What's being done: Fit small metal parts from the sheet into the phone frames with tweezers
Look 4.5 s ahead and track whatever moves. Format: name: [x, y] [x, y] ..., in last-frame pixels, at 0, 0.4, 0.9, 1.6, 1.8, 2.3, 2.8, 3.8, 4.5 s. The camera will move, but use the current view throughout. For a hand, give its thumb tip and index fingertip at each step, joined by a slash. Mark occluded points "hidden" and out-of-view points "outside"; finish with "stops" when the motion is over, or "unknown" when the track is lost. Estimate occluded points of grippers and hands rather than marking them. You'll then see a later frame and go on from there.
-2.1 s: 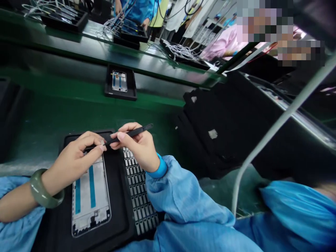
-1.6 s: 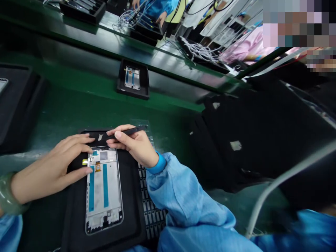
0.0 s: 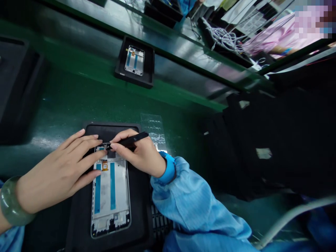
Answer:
black tweezers: [128, 141] [134, 130] [130, 136] [130, 138] [129, 138] [129, 135] [129, 138] [151, 105] [217, 110]
black tray with phone frame: [111, 189] [111, 189] [111, 189] [111, 189] [111, 189] [111, 189] [111, 189] [120, 162] [186, 79]
black tray with phone frame: [135, 62] [135, 62] [135, 62] [135, 62] [135, 62] [135, 62] [135, 62] [135, 62] [103, 51]
left hand: [98, 172]/[107, 155] [99, 171]/[107, 152] [99, 172]/[108, 152] [100, 177]/[109, 153] [100, 177]/[108, 152] [100, 177]/[108, 153] [100, 177]/[108, 151] [95, 126]/[93, 104] [108, 70]/[104, 66]
right hand: [111, 146]/[111, 143] [117, 130]/[122, 127] [114, 139]/[116, 135] [113, 141]/[114, 138] [113, 141]/[114, 139] [111, 140]/[112, 138] [113, 140]/[113, 139] [148, 108]/[145, 105] [214, 103]/[195, 110]

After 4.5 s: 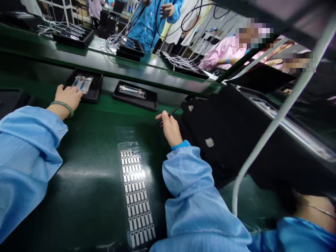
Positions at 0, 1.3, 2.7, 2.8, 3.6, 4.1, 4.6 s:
black tweezers: [168, 116] [142, 146] [144, 147] [147, 147] [151, 150] [161, 142] [144, 143]
black tray with phone frame: [84, 85] [87, 186] stops
clear sheet of metal parts: [135, 190] [135, 190] [135, 190] [135, 190] [136, 194] [132, 181] [133, 170]
small metal part: hidden hidden hidden hidden [130, 160] [144, 141] [118, 150]
left hand: [86, 98]/[84, 96] [128, 179]/[131, 161] [129, 162]/[128, 152] [129, 160]/[129, 156] [127, 158]/[128, 162] [131, 156]/[132, 134] [118, 151]/[116, 157]
right hand: [163, 111]/[156, 118] [132, 145]/[137, 147] [134, 144]/[140, 147] [139, 143]/[143, 147] [139, 147]/[142, 149] [157, 135]/[158, 136] [131, 138]/[132, 136]

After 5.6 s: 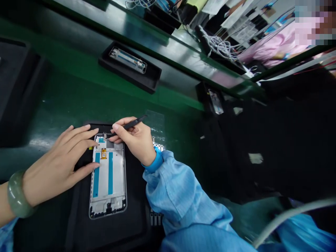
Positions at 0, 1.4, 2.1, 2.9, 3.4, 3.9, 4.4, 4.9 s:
black tweezers: [128, 125] [140, 119] [128, 124] [125, 125] [126, 125] [124, 128] [128, 129] [130, 125]
left hand: [97, 166]/[98, 147] [99, 158]/[105, 143] [99, 159]/[106, 140] [99, 159]/[105, 140] [99, 160]/[105, 140] [100, 158]/[105, 140] [103, 165]/[107, 141] [103, 163]/[107, 142]
right hand: [110, 124]/[115, 126] [118, 119]/[122, 118] [110, 125]/[111, 121] [108, 127]/[110, 124] [110, 127]/[109, 124] [110, 128]/[108, 125] [113, 129]/[113, 129] [114, 128]/[115, 127]

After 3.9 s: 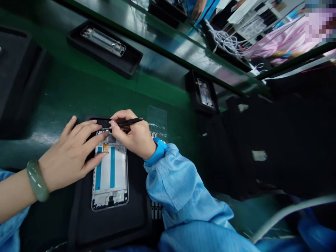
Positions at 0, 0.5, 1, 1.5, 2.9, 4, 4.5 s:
black tweezers: [127, 122] [131, 124] [133, 120] [128, 129] [129, 125] [126, 132] [125, 119]
left hand: [103, 153]/[107, 135] [106, 159]/[109, 136] [106, 158]/[109, 137] [105, 160]/[109, 138] [105, 160]/[110, 137] [106, 158]/[109, 137] [103, 152]/[110, 135]
right hand: [113, 122]/[111, 120] [116, 123]/[116, 123] [117, 122]/[117, 121] [115, 126]/[112, 129] [112, 126]/[112, 125] [114, 127]/[111, 128] [130, 119]/[128, 116]

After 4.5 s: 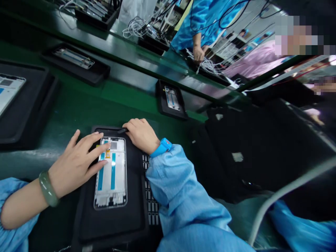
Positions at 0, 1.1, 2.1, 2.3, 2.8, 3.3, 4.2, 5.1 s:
black tweezers: [122, 130] hidden [170, 141] [166, 140] [165, 140] [164, 139] [136, 132] [124, 135]
black tray with phone frame: [111, 181] [134, 86] stops
black tray with phone frame: [171, 99] [172, 105] [111, 188] stops
small metal part: hidden hidden hidden hidden hidden [149, 146] [110, 144] [106, 146]
left hand: [104, 159]/[109, 144] [100, 156]/[103, 141] [145, 193]/[151, 173] [149, 189]/[151, 174] [148, 187]/[150, 174] [148, 187]/[150, 174] [110, 159]/[98, 171] [104, 168]/[101, 154]
right hand: [126, 130]/[125, 128] [165, 121]/[162, 116] [160, 137]/[163, 140] [157, 135]/[160, 139] [155, 134]/[158, 139] [156, 134]/[159, 138] [123, 129]/[126, 133] [109, 134]/[117, 136]

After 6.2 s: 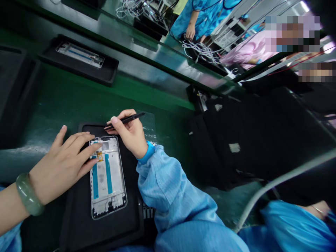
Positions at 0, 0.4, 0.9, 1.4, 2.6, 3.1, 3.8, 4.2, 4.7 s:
black tweezers: [125, 120] [121, 126] [116, 129] [116, 130] [113, 130] [109, 127] [111, 124] [121, 121] hidden
black tray with phone frame: [107, 184] [107, 184] [107, 184] [107, 184] [107, 184] [107, 184] [107, 184] [107, 184] [108, 126]
left hand: [96, 159]/[100, 146] [97, 160]/[100, 143] [96, 159]/[100, 143] [96, 158]/[100, 142] [100, 163]/[100, 142] [98, 162]/[99, 142] [97, 160]/[99, 141] [95, 158]/[99, 144] [85, 146]/[87, 123]
right hand: [112, 117]/[118, 118] [107, 125]/[113, 123] [103, 128]/[109, 127] [103, 130]/[106, 129] [99, 130]/[103, 130] [96, 129]/[99, 126] [98, 126]/[100, 125] [113, 118]/[111, 117] [135, 95]/[136, 95]

